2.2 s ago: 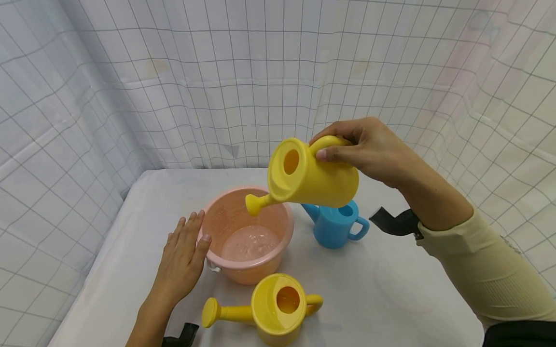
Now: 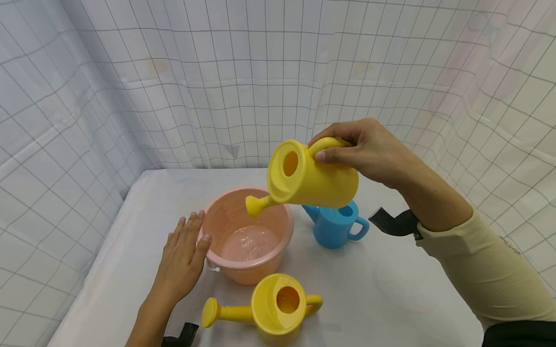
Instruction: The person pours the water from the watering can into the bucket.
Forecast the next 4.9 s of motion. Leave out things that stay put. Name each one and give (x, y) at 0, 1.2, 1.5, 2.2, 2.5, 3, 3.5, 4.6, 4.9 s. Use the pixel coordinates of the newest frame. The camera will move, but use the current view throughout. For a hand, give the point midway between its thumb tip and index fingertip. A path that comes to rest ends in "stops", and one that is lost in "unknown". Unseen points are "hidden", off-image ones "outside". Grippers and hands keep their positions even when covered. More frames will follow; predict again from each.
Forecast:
light yellow watering can: (313, 174) (314, 175) (314, 175) (314, 175) (313, 175) (319, 177) (326, 181) (340, 196) (345, 199)

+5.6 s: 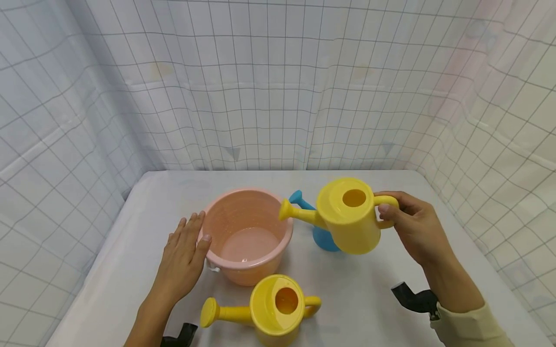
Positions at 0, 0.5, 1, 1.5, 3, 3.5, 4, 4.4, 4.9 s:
light yellow watering can: (348, 215) (351, 221) (352, 228) (352, 235) (356, 259) (353, 265) (352, 267) stops
right hand: (367, 204) (368, 211) (369, 220) (372, 229) (372, 253) (369, 257) (368, 259) (367, 261) (368, 264)

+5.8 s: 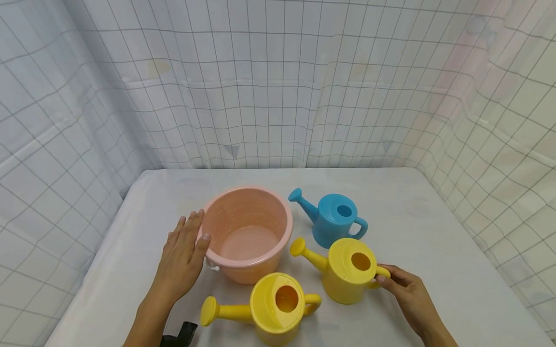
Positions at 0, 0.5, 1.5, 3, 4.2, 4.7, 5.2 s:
blue watering can: (334, 221) (334, 221) (334, 221) (334, 221) (334, 221) (341, 220) (346, 220)
right hand: (366, 271) (366, 272) (371, 235) (353, 223) (345, 223) (352, 221) (358, 219)

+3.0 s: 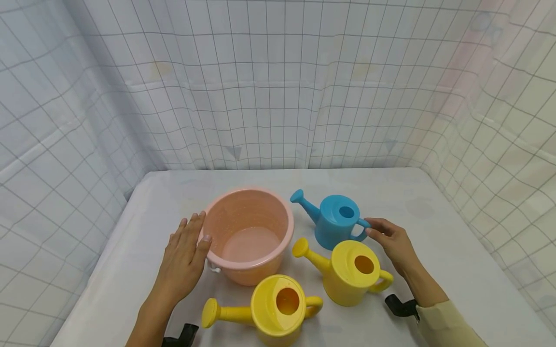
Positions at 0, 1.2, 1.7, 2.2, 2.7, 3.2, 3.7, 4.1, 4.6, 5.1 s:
blue watering can: (337, 222) (336, 222) (343, 221) (348, 221) (351, 221) (361, 210) (365, 202) (366, 200) (362, 201) (358, 203)
right hand: (356, 224) (348, 224) (355, 222) (360, 220) (364, 218) (375, 204) (382, 196) (383, 192) (382, 191) (378, 191)

